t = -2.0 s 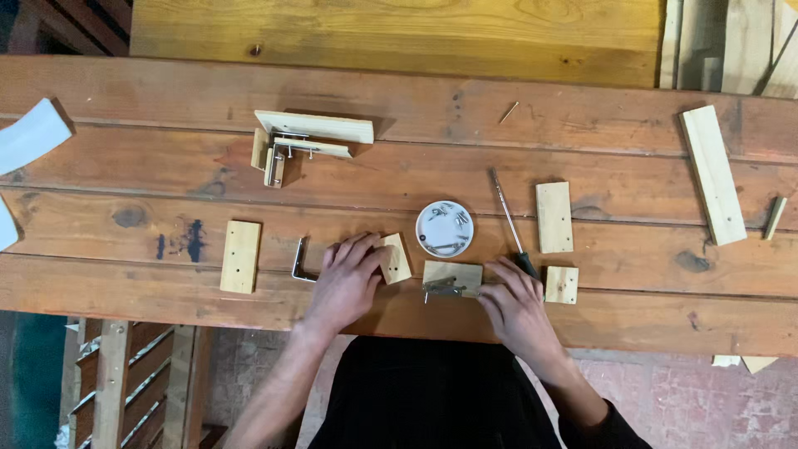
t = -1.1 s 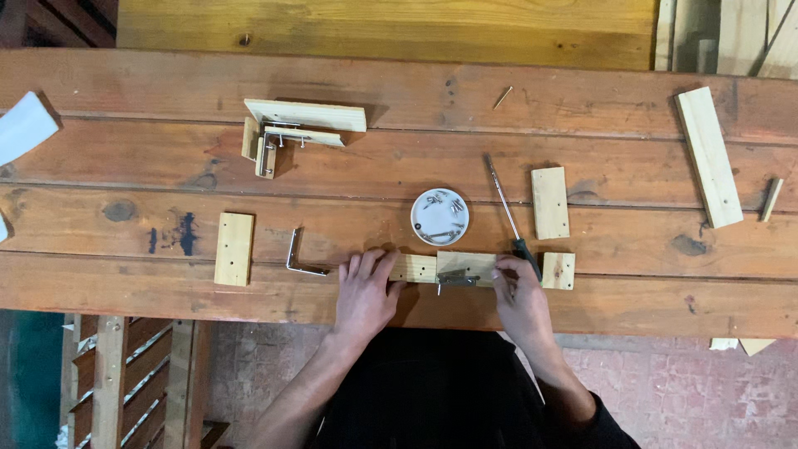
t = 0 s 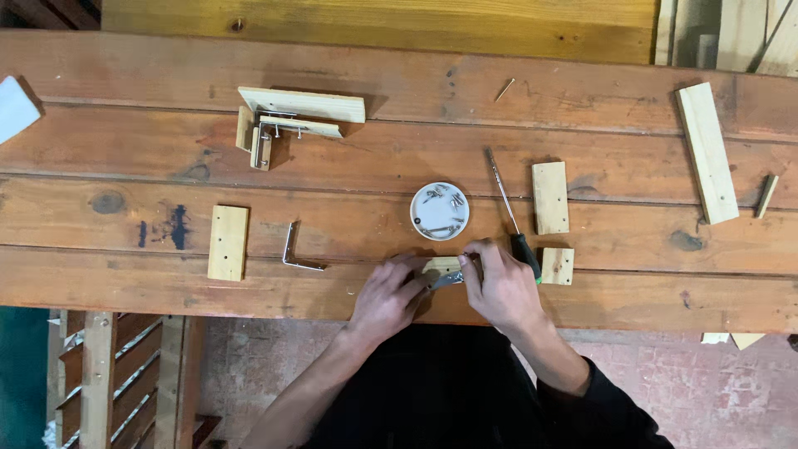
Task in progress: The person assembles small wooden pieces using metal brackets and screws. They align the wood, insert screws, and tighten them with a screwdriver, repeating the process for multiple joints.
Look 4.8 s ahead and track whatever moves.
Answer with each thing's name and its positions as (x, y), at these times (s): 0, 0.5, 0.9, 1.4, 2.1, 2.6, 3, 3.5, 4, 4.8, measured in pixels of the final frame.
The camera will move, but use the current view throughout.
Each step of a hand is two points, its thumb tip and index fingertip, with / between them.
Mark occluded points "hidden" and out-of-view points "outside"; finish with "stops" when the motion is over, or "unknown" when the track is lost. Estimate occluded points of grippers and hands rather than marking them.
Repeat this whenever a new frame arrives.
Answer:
screwdriver with black and green handle: (514, 223) (514, 223) (514, 223) (514, 223) (514, 223) (514, 223) (514, 223) (514, 223) (525, 226) (477, 316)
left hand: (432, 287)/(432, 281) (429, 284)/(433, 280) (427, 282)/(433, 282) (424, 299)/(433, 282) (422, 306)/(432, 286) (424, 305)/(432, 286) (431, 304)/(433, 287) (427, 306)/(436, 281) stops
right hand: (465, 259)/(468, 253) (463, 262)/(466, 256) (461, 266)/(463, 259) (468, 287)/(468, 282) (434, 284)/(430, 287) (434, 286)/(422, 282) (433, 290)/(422, 285) (457, 324)/(448, 312) (532, 264)/(554, 255) (503, 342)/(491, 314)

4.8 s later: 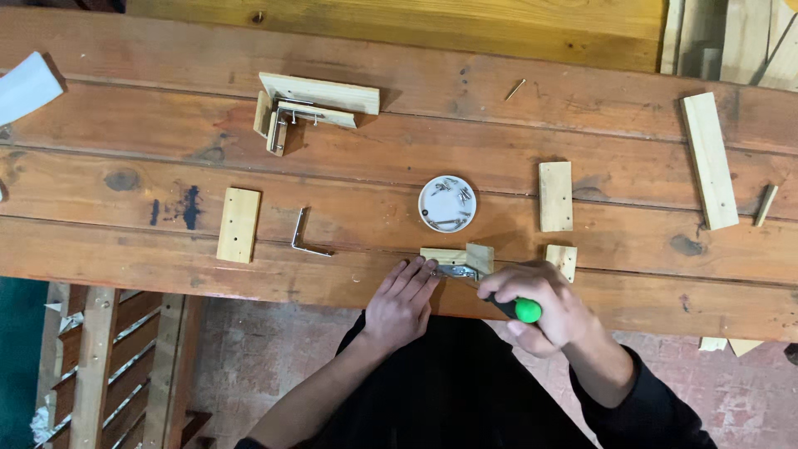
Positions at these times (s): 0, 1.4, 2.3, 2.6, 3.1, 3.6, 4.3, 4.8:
screwdriver with black and green handle: (487, 293) (457, 297) (446, 310) (443, 312) (448, 311) (447, 308) (449, 308) (450, 300)
right hand: (510, 324)/(499, 298) (472, 339)/(456, 317) (466, 356)/(444, 347) (436, 360)/(447, 337) (431, 345)/(465, 325) (474, 334)/(447, 332) (429, 330)/(476, 322) (432, 328)/(457, 306)

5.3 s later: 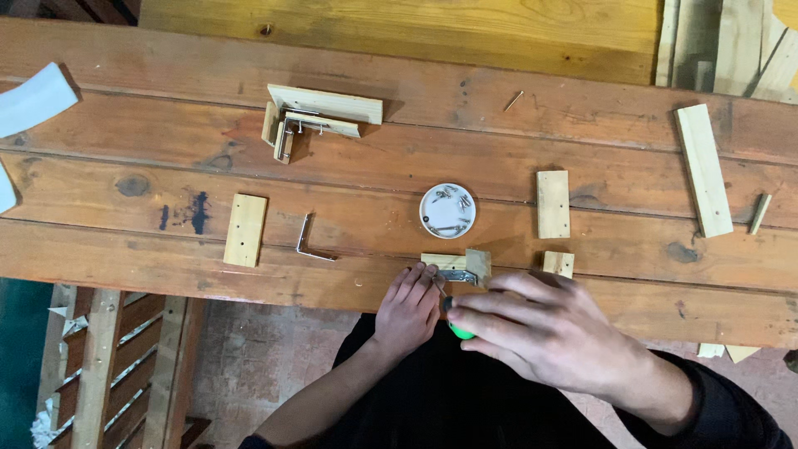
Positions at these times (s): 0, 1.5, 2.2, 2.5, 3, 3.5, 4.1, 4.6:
screwdriver with black and green handle: (449, 303) (457, 309) (457, 313) (458, 313) (516, 249) (498, 241) (531, 237) (531, 237)
left hand: (439, 300)/(443, 276) (436, 283)/(435, 273) (436, 280)/(437, 272) (436, 280)/(436, 274) (424, 277)/(422, 271) (431, 277)/(435, 271) (439, 272)/(443, 267) (440, 271)/(444, 266)
right hand: (462, 344)/(454, 316) (462, 351)/(450, 325) (448, 363)/(461, 327) (457, 372)/(461, 326) (508, 317)/(514, 305) (482, 307)/(480, 292) (465, 215)/(466, 204) (506, 251)/(511, 243)

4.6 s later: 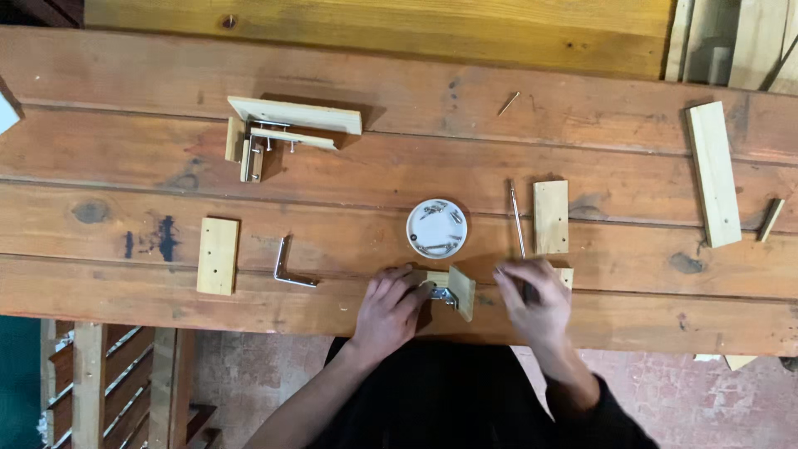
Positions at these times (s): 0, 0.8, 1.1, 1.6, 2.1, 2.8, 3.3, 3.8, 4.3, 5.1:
small metal screw: (497, 269) (431, 299) (433, 297) (430, 300) (431, 302) (440, 335) (423, 291) (436, 292) stops
left hand: (425, 295)/(430, 289) (431, 295)/(430, 291) (428, 296)/(430, 293) (426, 297)/(430, 293) (426, 298)/(430, 299) (438, 337)/(435, 331) (423, 291)/(426, 289) (433, 291)/(435, 294) (432, 292)/(438, 295) (431, 290)/(432, 287)
right hand: (496, 273)/(500, 267) (436, 302)/(435, 309) (441, 304)/(431, 306) (435, 307)/(428, 308) (440, 311)/(429, 306) (445, 325)/(451, 334) (445, 311)/(473, 256) (444, 303)/(457, 257) stops

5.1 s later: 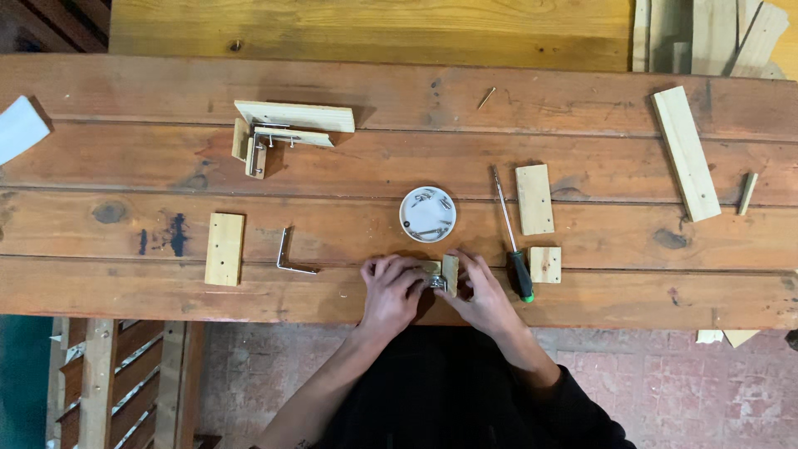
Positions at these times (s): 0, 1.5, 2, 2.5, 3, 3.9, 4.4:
screwdriver with black and green handle: (512, 241) (518, 315) (453, 297) (443, 302) (444, 312) (436, 309) (448, 307)
right hand: (440, 291)/(451, 250) (566, 367)/(583, 344) (463, 319)/(463, 304) (467, 337)/(447, 320) (451, 339)/(453, 334) (454, 346)/(444, 331) (470, 352)/(455, 340)

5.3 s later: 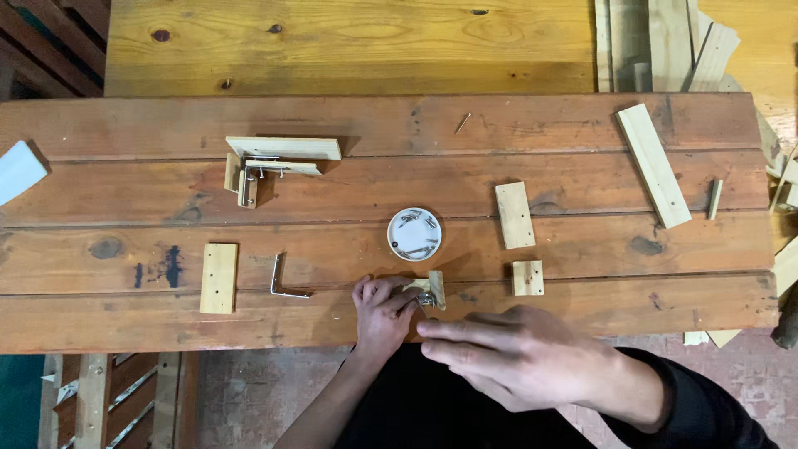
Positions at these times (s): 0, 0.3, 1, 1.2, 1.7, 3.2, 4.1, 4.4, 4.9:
right hand: (452, 367)/(427, 350) (440, 379)/(433, 348) (452, 363)/(426, 354) (437, 372)/(424, 354) (408, 372)/(418, 335) (458, 355)/(430, 339) (437, 355)/(431, 318) (435, 343)/(444, 307) (460, 368)/(431, 354)

